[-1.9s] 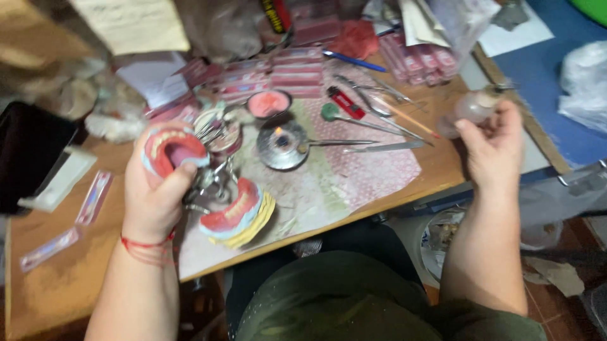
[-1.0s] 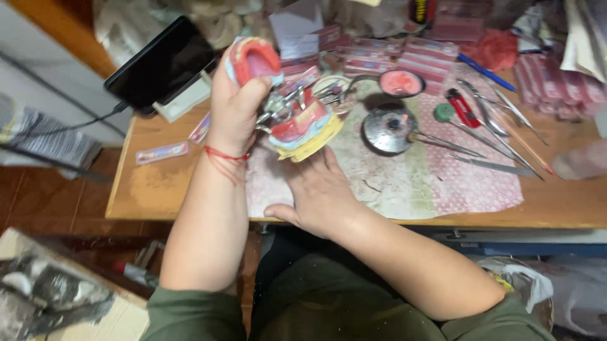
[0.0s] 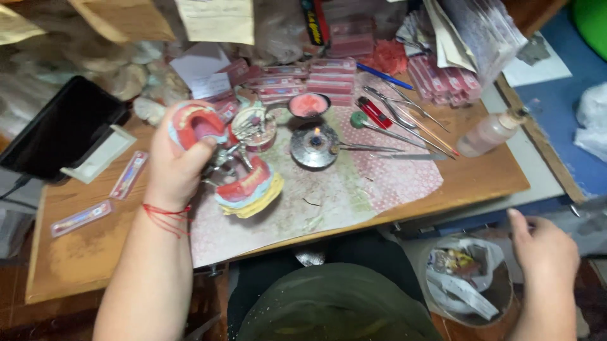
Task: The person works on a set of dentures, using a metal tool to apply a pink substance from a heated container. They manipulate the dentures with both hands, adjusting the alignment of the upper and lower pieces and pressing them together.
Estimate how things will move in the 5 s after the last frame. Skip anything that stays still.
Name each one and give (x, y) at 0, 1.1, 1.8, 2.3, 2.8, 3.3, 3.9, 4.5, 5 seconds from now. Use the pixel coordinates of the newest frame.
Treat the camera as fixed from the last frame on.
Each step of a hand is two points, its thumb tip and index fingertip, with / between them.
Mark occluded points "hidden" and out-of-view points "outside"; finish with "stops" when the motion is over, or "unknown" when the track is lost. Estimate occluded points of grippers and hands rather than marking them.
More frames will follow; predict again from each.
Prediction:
denture models on metal articulator: (226, 161) (256, 187) (261, 196) (271, 204) (274, 200) (274, 201) (273, 200) (274, 200) (273, 195)
long metal wax spatula: (396, 137) (396, 137) (396, 137) (396, 137) (396, 137) (396, 137) (396, 137) (399, 136) (415, 168)
left hand: (213, 137)/(205, 107) (254, 176)/(253, 140) (234, 183)/(252, 148) (245, 202)/(265, 167) (275, 238)/(273, 165) (278, 236)/(274, 164) (277, 242)/(271, 161) (291, 240)/(256, 170) (295, 228)/(251, 167)
right hand: (513, 211)/(519, 227) (273, 244)/(281, 169) (282, 244)/(290, 164) (288, 246)/(288, 173) (287, 241)/(292, 170) (288, 239)/(292, 169) (296, 227)/(290, 169) (419, 144)/(416, 134) (383, 164)/(384, 163)

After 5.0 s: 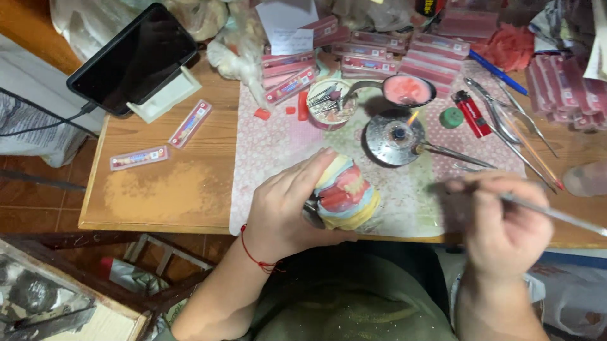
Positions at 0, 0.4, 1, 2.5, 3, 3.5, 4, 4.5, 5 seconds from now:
long metal wax spatula: (531, 207) (436, 232) (426, 244) (423, 242) (429, 241) (441, 219) (437, 218) (434, 220) (442, 215)
right hand: (484, 188)/(487, 187) (384, 212)/(407, 213) (376, 215)/(398, 220) (375, 213)/(390, 220) (379, 211)/(393, 217) (389, 199)/(410, 201) (387, 200)/(407, 202) (384, 202)/(405, 205) (387, 201)/(408, 201)

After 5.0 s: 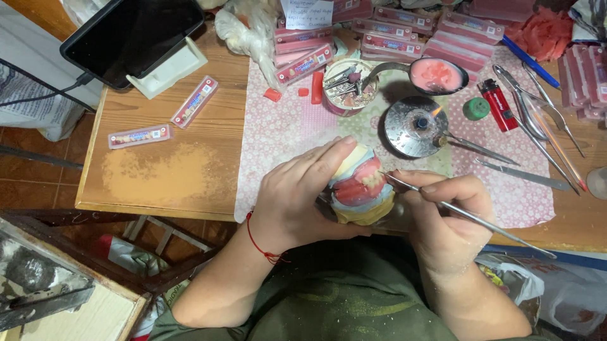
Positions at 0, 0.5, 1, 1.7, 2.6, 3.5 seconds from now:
long metal wax spatula: (469, 215) (471, 220) (480, 204) (469, 193) outside (589, 63)
right hand: (405, 196)/(430, 197) (404, 200)/(425, 201) (411, 191)/(431, 192) (413, 186)/(429, 183) (507, 68)/(550, 66) (503, 58)/(531, 63)

